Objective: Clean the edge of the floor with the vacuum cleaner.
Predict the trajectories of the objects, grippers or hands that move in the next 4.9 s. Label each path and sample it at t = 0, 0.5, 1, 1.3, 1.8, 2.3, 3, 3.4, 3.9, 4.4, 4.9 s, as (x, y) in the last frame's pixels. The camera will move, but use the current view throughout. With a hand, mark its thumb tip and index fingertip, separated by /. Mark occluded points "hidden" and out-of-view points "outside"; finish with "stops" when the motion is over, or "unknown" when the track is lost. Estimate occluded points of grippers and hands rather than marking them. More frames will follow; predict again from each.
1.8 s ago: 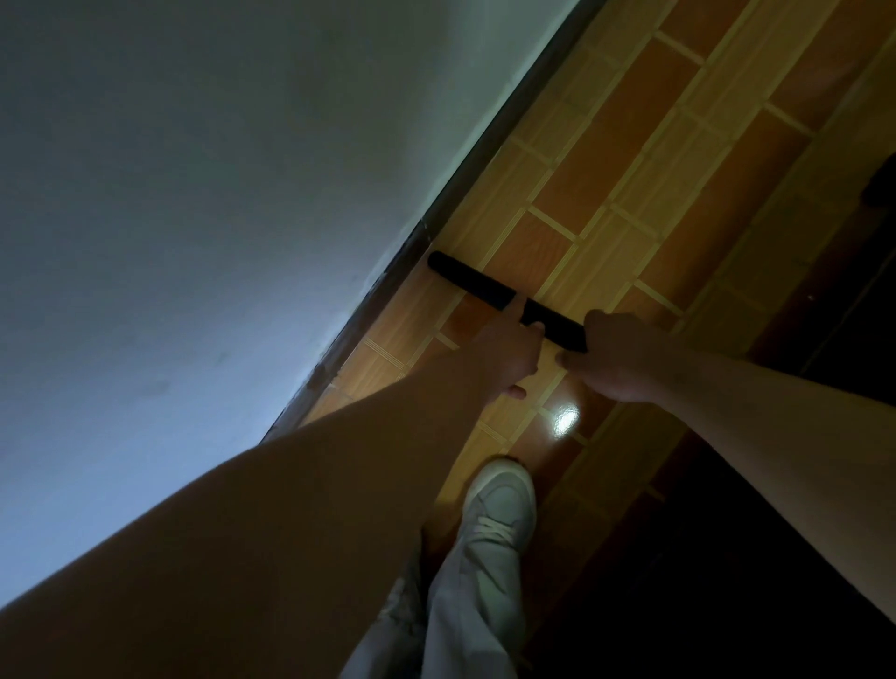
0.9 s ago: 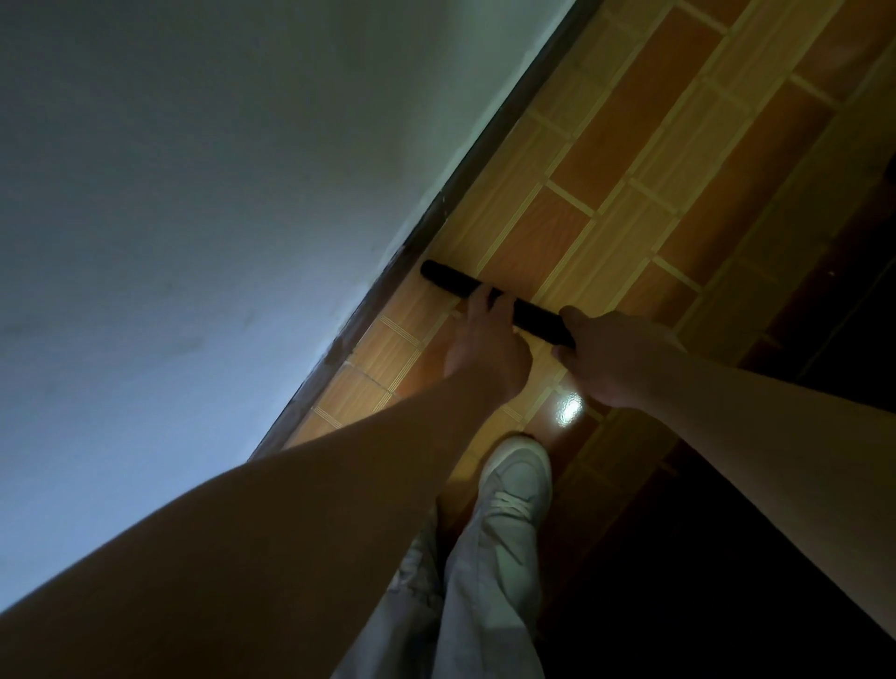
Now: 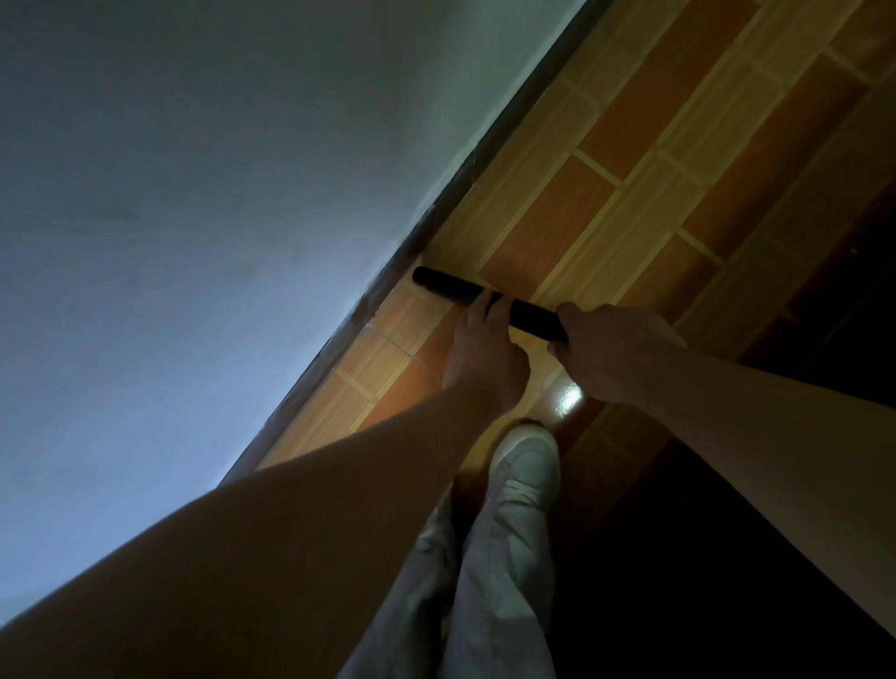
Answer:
black vacuum wand with hose: (493, 304) (471, 335) (444, 357) (459, 334) (430, 366) (471, 330) (526, 278) (460, 350) (395, 407) (337, 457) (287, 512)
left hand: (510, 343)/(507, 287) (499, 325)/(505, 339) (468, 346)/(470, 354) (483, 325)/(494, 335) (453, 359)/(461, 366) (498, 323)/(507, 335) (553, 281)/(560, 291) (486, 343)/(494, 352) (419, 396)/(432, 401) (359, 441)/(371, 445) (310, 491)/(324, 490)
right hand: (551, 337)/(566, 321) (529, 360)/(541, 346) (503, 382)/(512, 366) (519, 362)/(530, 344) (488, 392)/(498, 376) (529, 361)/(543, 346) (579, 311)/(595, 306) (519, 376)/(531, 365) (450, 427)/(457, 406) (388, 464)/(394, 442) (333, 510)/(337, 488)

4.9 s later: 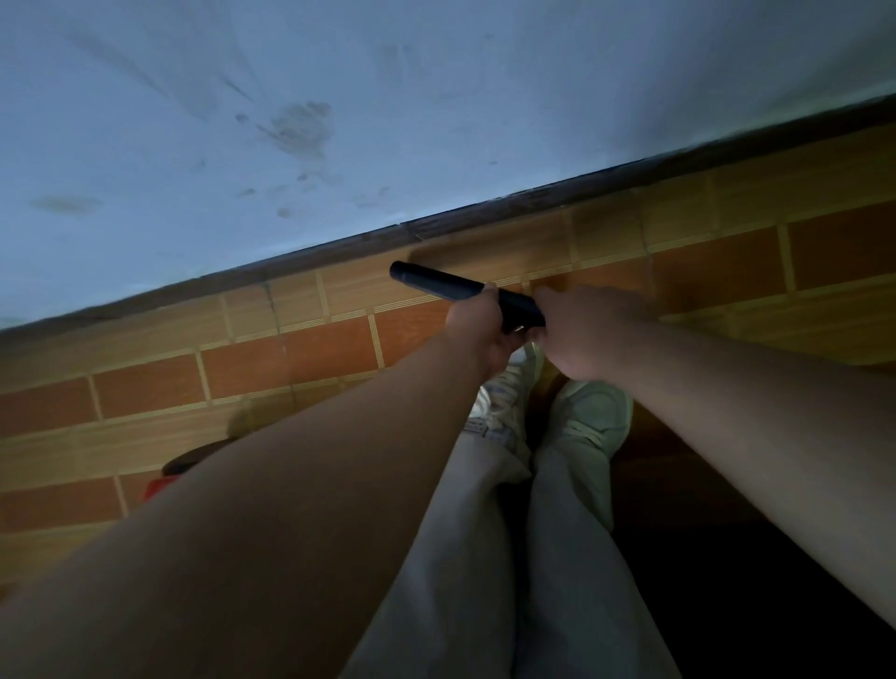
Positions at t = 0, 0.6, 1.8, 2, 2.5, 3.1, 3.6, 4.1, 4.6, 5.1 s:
black vacuum wand with hose: (469, 293) (445, 288) (635, 294) (688, 285) (824, 262) (606, 295) (640, 296) (812, 265) outside outside
left hand: (499, 292)/(505, 303) (477, 286)/(482, 296) (664, 300)/(658, 319) (718, 294)/(713, 312) (853, 315)/(835, 295) (638, 338)/(610, 305) (672, 341)/(645, 305) (833, 317)/(813, 281) outside outside
right hand: (530, 321)/(537, 307) (509, 319)/(512, 294) (691, 361)/(691, 361) (738, 351)/(740, 356) (848, 332)/(855, 349) (641, 362)/(645, 367) (670, 356)/(672, 371) (822, 335)/(827, 356) outside outside

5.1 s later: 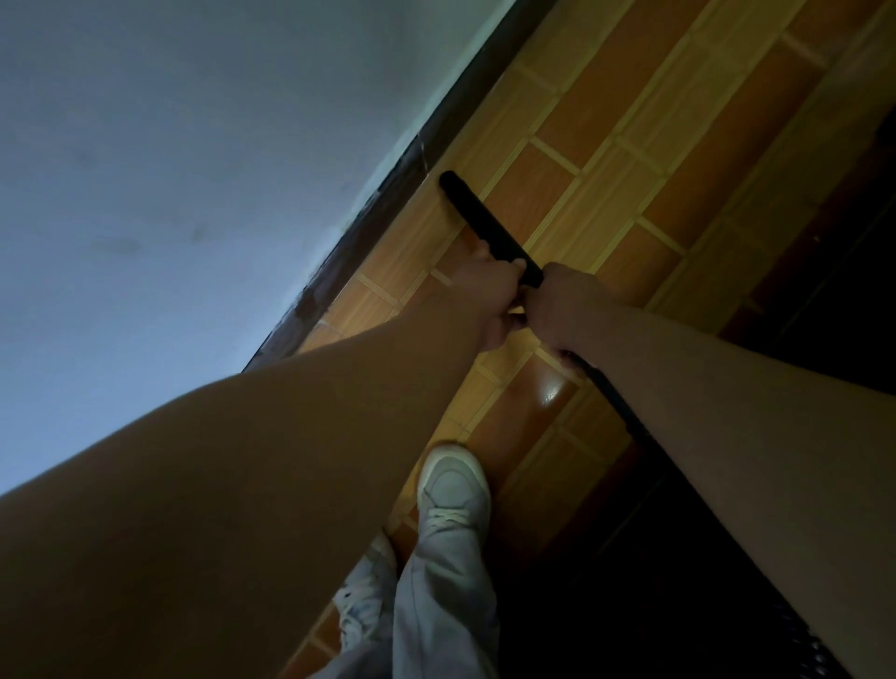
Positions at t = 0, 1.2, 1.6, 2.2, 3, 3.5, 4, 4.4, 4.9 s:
black vacuum wand with hose: (494, 234) (520, 198) (568, 144) hidden hidden hidden hidden hidden hidden
left hand: (523, 271)/(511, 245) (549, 234)/(529, 205) (605, 216)/(611, 230) unknown
right hand: (526, 301)/(535, 294) (541, 258)/(557, 260) (592, 256)/(604, 260) unknown

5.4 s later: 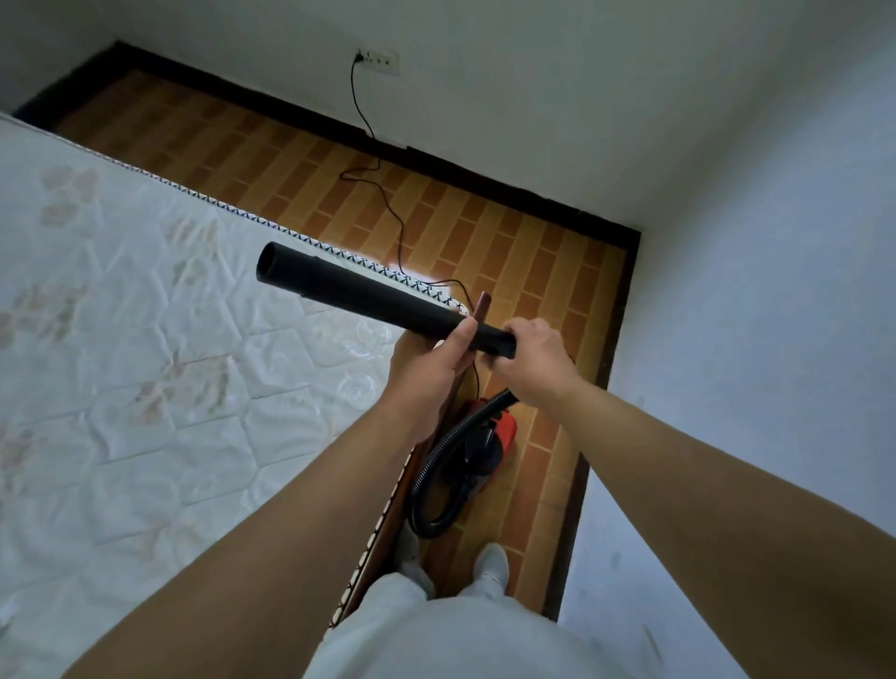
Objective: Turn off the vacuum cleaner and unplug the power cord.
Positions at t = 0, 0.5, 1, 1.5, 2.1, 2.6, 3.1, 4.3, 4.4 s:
black vacuum wand with hose: (389, 304) (459, 333) (558, 396) (557, 436) (526, 459) (511, 456) (501, 456) stops
left hand: (472, 325)/(469, 320) (524, 339)/(515, 318) (578, 359)/(576, 358) (573, 419)/(556, 402) (495, 431)/(493, 424) (491, 422)/(477, 417) (484, 418)/(473, 404) (478, 419)/(497, 409) (478, 420)/(496, 410)
right hand: (479, 355)/(496, 336) (526, 318)/(522, 336) (565, 335)/(560, 344) (550, 376)/(551, 384) (526, 415)/(537, 417) (509, 426)/(515, 424) (495, 428)/(505, 425) stops

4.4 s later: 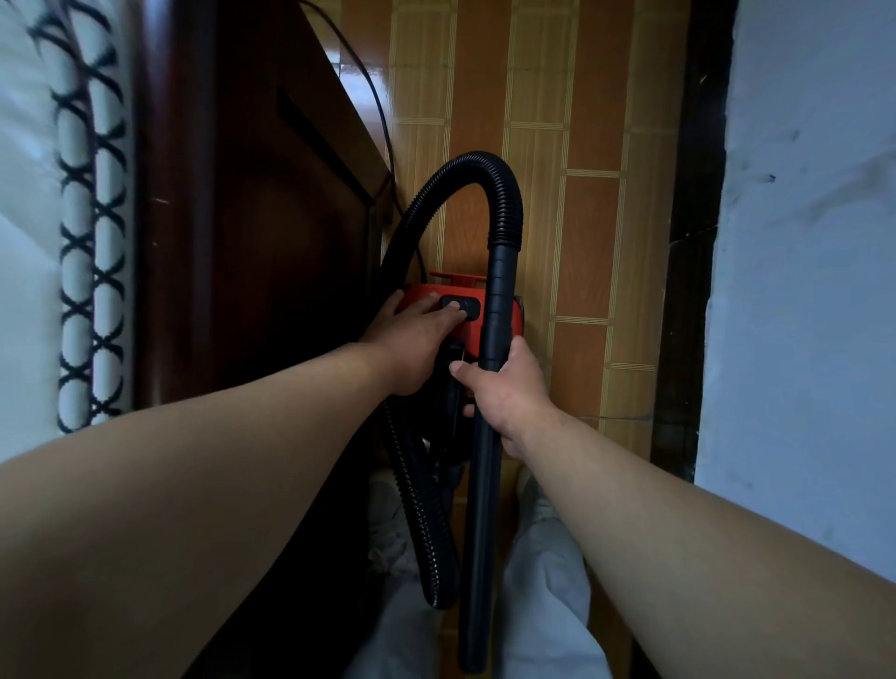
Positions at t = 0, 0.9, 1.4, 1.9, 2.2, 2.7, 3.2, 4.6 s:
black vacuum wand with hose: (487, 441) (485, 454) (482, 474) (481, 488) (526, 530) hidden hidden hidden
red vacuum cleaner body: (454, 361) (454, 361) (454, 361) (467, 381) (494, 402) (665, 243) hidden hidden
left hand: (421, 345)/(462, 300) (428, 336)/(446, 289) (410, 385)/(439, 399) (407, 370)/(472, 401) (431, 379)/(503, 420) unknown
right hand: (453, 362)/(477, 340) (449, 369)/(475, 350) (438, 386)/(453, 383) (427, 376)/(450, 377) (455, 390)/(479, 401) unknown

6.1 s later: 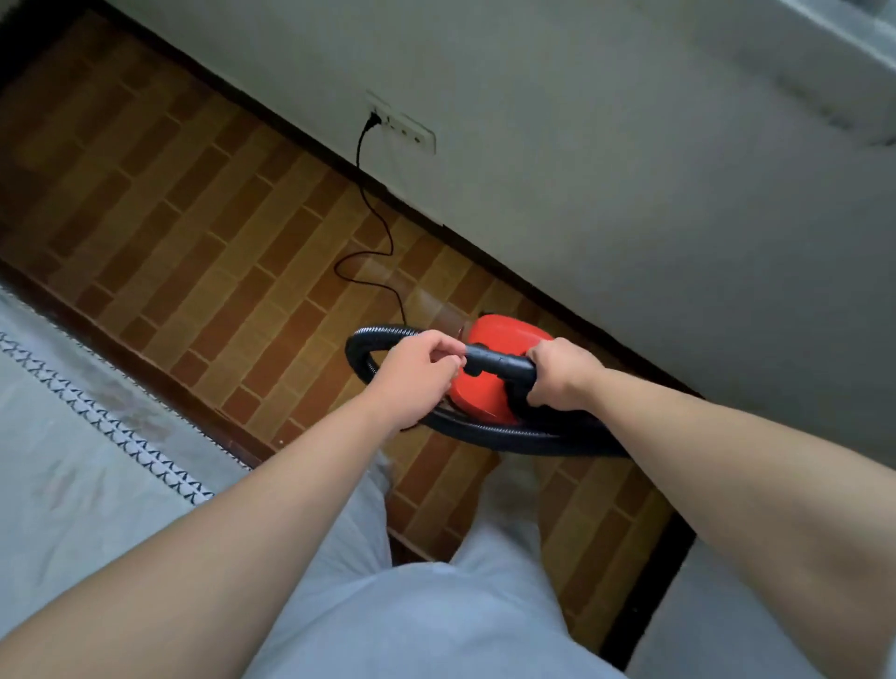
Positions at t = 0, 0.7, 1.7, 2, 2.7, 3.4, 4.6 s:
black vacuum wand with hose: (560, 381) (577, 398) (555, 387) (568, 396) (560, 405) (546, 419) (559, 416)
red vacuum cleaner body: (518, 375) (507, 401) (512, 397) (529, 402) (531, 418) stops
black power cord: (343, 262) (343, 262) (343, 262) (343, 262) (343, 262) (343, 262) (438, 327)
left hand: (454, 362)/(465, 356) (504, 451)/(502, 407) (527, 437)/(516, 416) (550, 449)/(537, 421) (547, 453)/(535, 432) (540, 452)/(542, 438) (486, 424)/(489, 417)
right hand: (530, 400)/(531, 382) (513, 425)/(510, 423) (522, 415)/(516, 414) (542, 425)/(537, 423) (542, 439)/(533, 417) (548, 422)/(564, 427) (538, 433)/(546, 427)

